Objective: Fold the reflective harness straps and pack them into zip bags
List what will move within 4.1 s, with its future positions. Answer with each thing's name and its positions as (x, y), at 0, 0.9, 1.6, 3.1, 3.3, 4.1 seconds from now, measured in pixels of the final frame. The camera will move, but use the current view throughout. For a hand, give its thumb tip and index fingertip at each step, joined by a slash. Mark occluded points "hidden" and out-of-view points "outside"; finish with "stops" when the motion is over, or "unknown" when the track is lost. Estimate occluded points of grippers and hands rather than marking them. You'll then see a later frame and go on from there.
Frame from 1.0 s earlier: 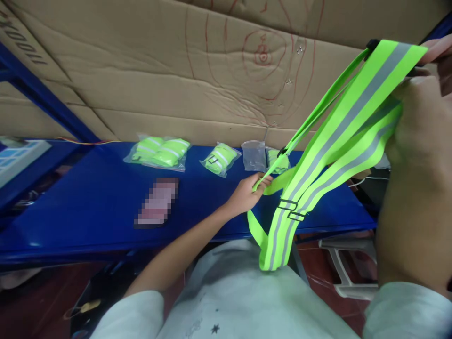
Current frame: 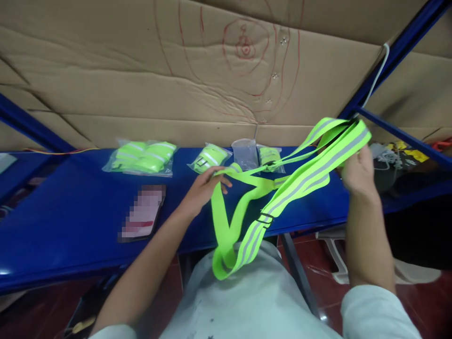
neon green reflective harness: (286, 188) (251, 202) (243, 200) (197, 223) (202, 221) (250, 244)
left hand: (227, 173)/(227, 170) (186, 258)/(194, 238) (197, 186)/(199, 178) unknown
right hand: (347, 146)/(335, 135) (257, 217)/(243, 209) (222, 260)/(223, 215) (287, 194)/(282, 185) (293, 191)/(285, 185) (286, 205)/(289, 188)

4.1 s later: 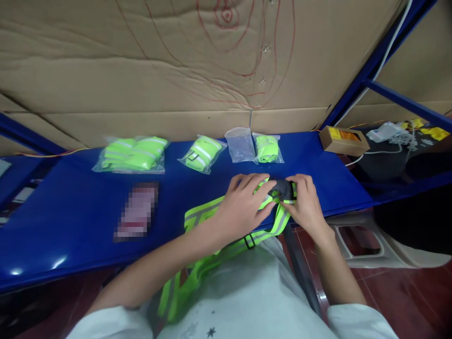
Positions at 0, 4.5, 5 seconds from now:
neon green reflective harness: (244, 240) (260, 213) (253, 217)
left hand: (271, 201)/(273, 187) (130, 148)/(130, 130) (257, 186)/(257, 175)
right hand: (283, 198)/(286, 179) (387, 153)/(394, 138) (289, 180)/(279, 150)

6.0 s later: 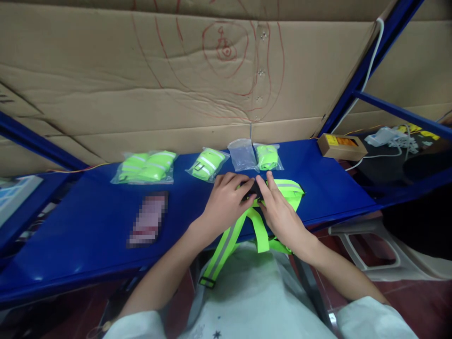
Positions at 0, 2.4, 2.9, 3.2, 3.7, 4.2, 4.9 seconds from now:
neon green reflective harness: (251, 218) (187, 162) (301, 176) (270, 191) (250, 200) (247, 198) (238, 198)
right hand: (267, 205)/(257, 179) (272, 218)/(258, 206) (334, 152)/(329, 147) (259, 182)/(273, 132) (231, 187)/(223, 168) (244, 165)/(247, 155) (251, 179)/(231, 154)

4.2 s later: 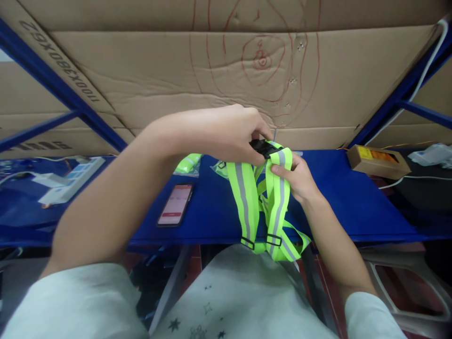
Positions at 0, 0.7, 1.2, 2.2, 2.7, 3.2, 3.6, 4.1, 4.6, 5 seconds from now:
neon green reflective harness: (267, 200) (262, 196) (255, 198) (249, 192) (239, 184) (237, 191) (249, 208) (255, 219) (253, 227) (253, 231)
right hand: (268, 167)/(271, 158) (275, 181)/(257, 156) (253, 189)/(234, 163) (272, 137)/(227, 157) (254, 209)/(222, 193) (236, 207)/(225, 211) (244, 204)/(237, 210) (254, 216)/(249, 225) (253, 227)/(248, 239) (253, 230)/(245, 234)

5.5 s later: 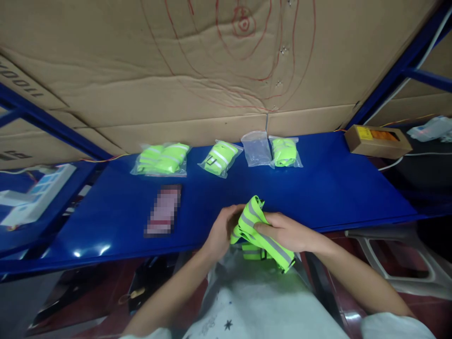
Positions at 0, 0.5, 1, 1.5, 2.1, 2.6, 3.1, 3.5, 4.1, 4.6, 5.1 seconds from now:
neon green reflective harness: (259, 235) (255, 227) (243, 225) (239, 215) (248, 207) (254, 207) (250, 208) (257, 219) (257, 217) (243, 233) (252, 240)
left hand: (245, 209)/(251, 213) (244, 206)/(243, 211) (231, 197)/(225, 203) (224, 193)/(225, 199) (223, 183)/(221, 187) (223, 184)/(236, 188) (221, 188)/(224, 196) (230, 192)/(243, 203) (224, 190)/(214, 174) (255, 191)/(249, 162) (253, 189)/(255, 178)
right hand: (252, 226)/(250, 233) (248, 246)/(253, 243) (239, 257)/(239, 219) (246, 228)/(236, 218) (246, 225)/(252, 209) (257, 229)/(249, 200) (258, 212)/(251, 212) (250, 217)/(262, 229) (262, 213)/(246, 196) (252, 227)/(246, 230) (246, 206)/(252, 194)

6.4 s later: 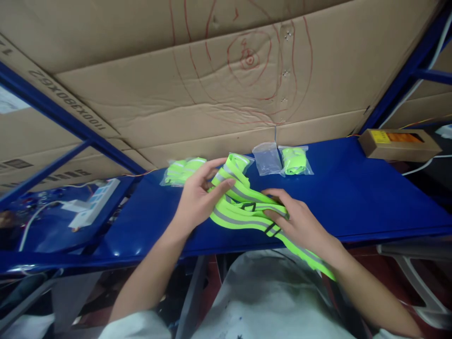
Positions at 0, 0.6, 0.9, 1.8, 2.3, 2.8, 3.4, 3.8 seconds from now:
neon green reflective harness: (247, 205) (243, 198) (245, 208) (264, 224) (256, 212) (247, 228) (258, 226) (258, 231)
left hand: (235, 179)/(231, 161) (240, 180)/(236, 157) (236, 185)/(232, 164) (246, 197)/(243, 195) (254, 206)/(250, 202) (241, 206)/(235, 198) (250, 203)/(260, 204) (250, 206)/(257, 204)
right hand: (266, 212)/(261, 196) (243, 225)/(245, 221) (253, 232)/(257, 233) (263, 211)/(257, 207) (254, 214)/(258, 211) (247, 244)/(241, 229) (262, 231)/(273, 223) (259, 220)/(266, 220)

